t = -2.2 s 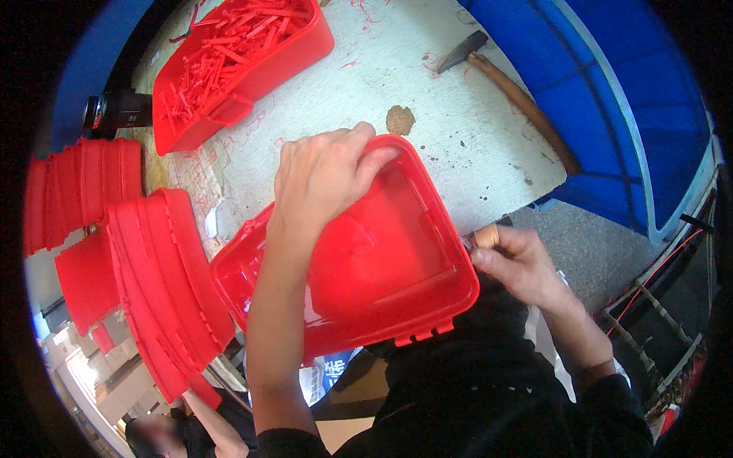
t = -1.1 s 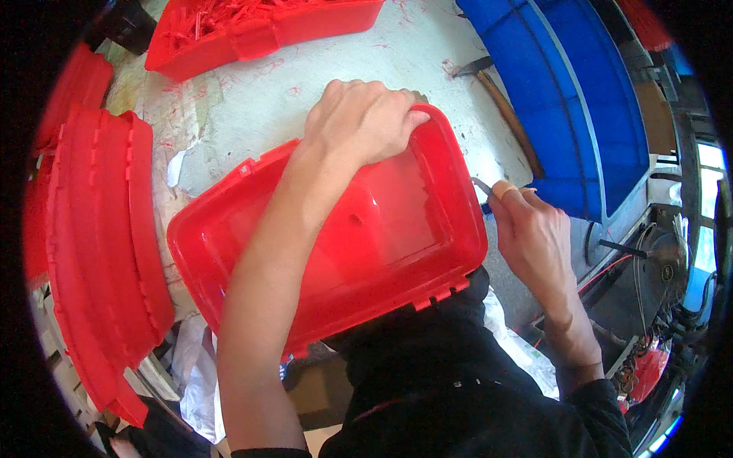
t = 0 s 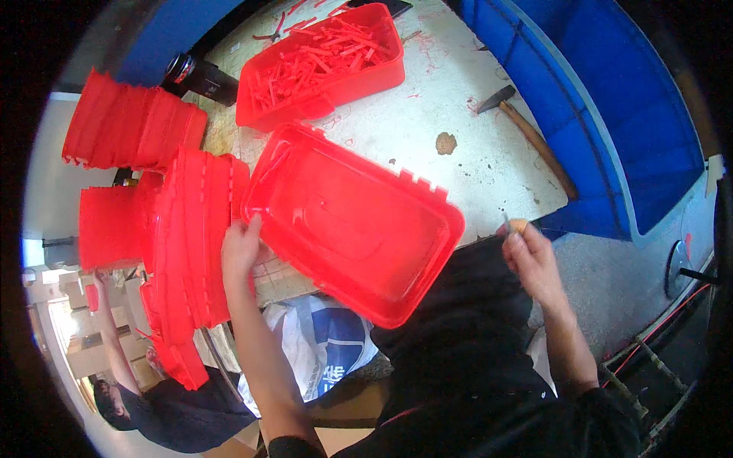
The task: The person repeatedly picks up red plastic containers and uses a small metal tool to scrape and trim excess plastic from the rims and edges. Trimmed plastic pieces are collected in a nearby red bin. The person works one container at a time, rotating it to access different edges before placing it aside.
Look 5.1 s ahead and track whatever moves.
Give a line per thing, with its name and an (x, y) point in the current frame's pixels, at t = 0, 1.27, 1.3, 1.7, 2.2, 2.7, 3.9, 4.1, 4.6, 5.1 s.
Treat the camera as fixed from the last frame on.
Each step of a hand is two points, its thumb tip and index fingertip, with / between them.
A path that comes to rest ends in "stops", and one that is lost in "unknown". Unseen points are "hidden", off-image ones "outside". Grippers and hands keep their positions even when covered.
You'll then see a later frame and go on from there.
red plastic toolbox lid: (349, 223) (363, 213) (363, 214) (368, 213) (387, 241) (392, 246) (392, 240) (392, 237) (328, 191) (387, 174)
small trimming knife with yellowish handle: (505, 228) (470, 232) (469, 236) (454, 336) (492, 172) (507, 188) (521, 239) (529, 214) hidden hidden
left hand: (249, 217)/(242, 221) (405, 147)/(377, 140) (405, 147)/(376, 140) (402, 147)/(372, 143) (402, 170)/(375, 164) (407, 168)/(379, 164) (393, 168)/(373, 156) (391, 178)/(374, 161) (311, 261)/(302, 225) (461, 222)/(454, 187)
right hand: (511, 232)/(500, 233) (472, 230)/(466, 242) (472, 235)/(466, 246) (470, 316)/(468, 313) (494, 174)/(502, 178) (503, 191)/(516, 200) (524, 243)/(531, 245) (512, 217)/(522, 212) (508, 165)/(508, 145) (500, 173)/(491, 168)

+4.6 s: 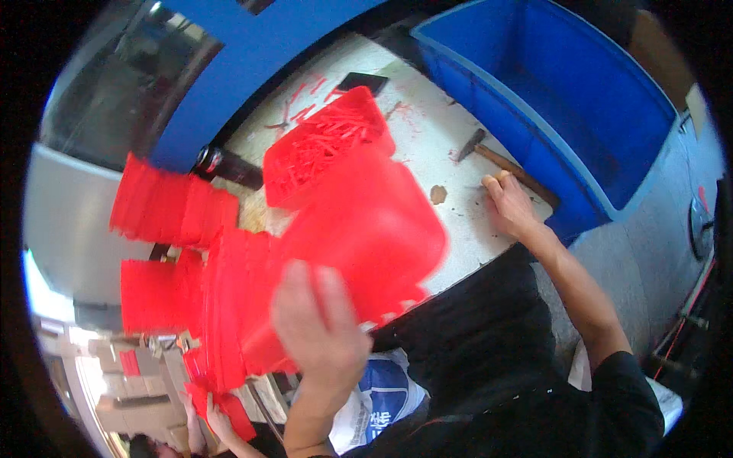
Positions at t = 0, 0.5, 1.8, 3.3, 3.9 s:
red plastic toolbox lid: (349, 252) (397, 232) (387, 248) (371, 278) (405, 260)
red plastic carry handle: hidden hidden hidden (460, 166) (372, 242)
left hand: (341, 301)/(330, 272) (455, 255)/(442, 229) (305, 391)/(302, 389) (349, 304)/(329, 306) (321, 220)/(324, 227)
right hand: (493, 199)/(488, 181) (485, 207)/(479, 205) (454, 349)/(457, 340) (461, 185)/(458, 181) (381, 252)/(381, 250)

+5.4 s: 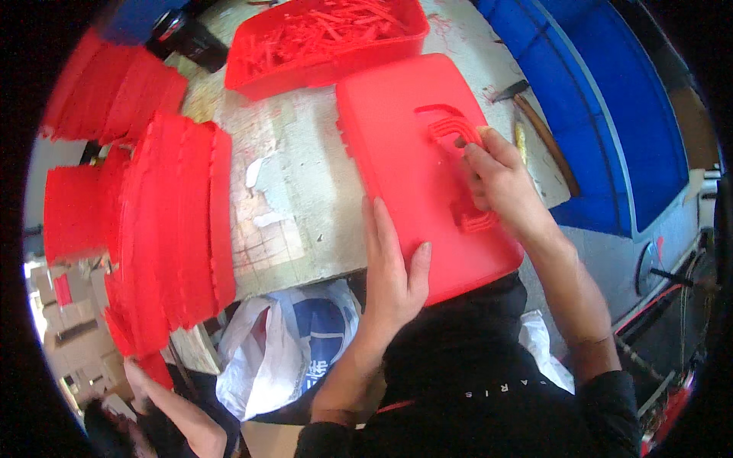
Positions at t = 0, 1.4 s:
red plastic toolbox lid: (429, 177) (423, 197)
red plastic carry handle: (472, 167) (452, 179)
left hand: (422, 246)/(377, 201) (351, 66)/(343, 76)
right hand: (470, 143)/(459, 143) (446, 169)/(442, 159)

